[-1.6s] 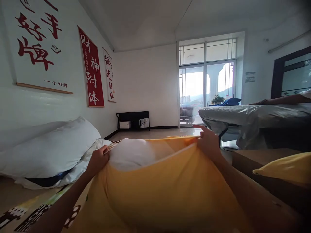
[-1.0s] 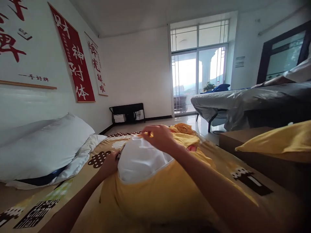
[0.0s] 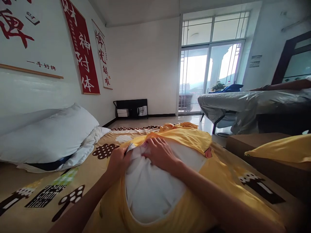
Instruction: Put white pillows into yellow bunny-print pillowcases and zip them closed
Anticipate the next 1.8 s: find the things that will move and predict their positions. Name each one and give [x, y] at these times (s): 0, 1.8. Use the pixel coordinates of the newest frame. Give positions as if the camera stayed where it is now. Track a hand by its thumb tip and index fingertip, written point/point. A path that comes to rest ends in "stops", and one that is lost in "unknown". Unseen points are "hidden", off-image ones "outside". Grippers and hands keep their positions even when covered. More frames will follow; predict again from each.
white pillow: [158, 178] [153, 168]
yellow bunny-print pillowcase: [182, 201] [160, 197]
left hand: [132, 149]/[131, 155] [118, 144]/[115, 152]
right hand: [143, 152]/[147, 143] [163, 137]/[164, 137]

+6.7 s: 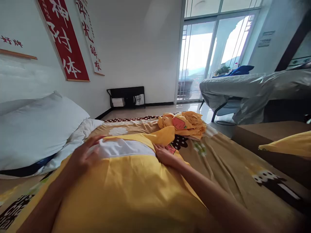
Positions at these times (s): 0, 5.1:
white pillow: [124, 165] [116, 154]
yellow bunny-print pillowcase: [129, 184] [136, 167]
left hand: [102, 145]/[106, 136] [153, 148]/[160, 142]
right hand: [158, 153]/[150, 141] [163, 133]/[166, 138]

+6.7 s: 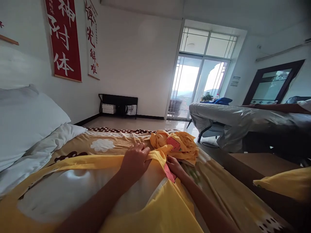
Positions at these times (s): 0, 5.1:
white pillow: [92, 194] [107, 182]
yellow bunny-print pillowcase: [124, 210] [141, 203]
left hand: [148, 156]/[146, 158] [137, 202]/[135, 206]

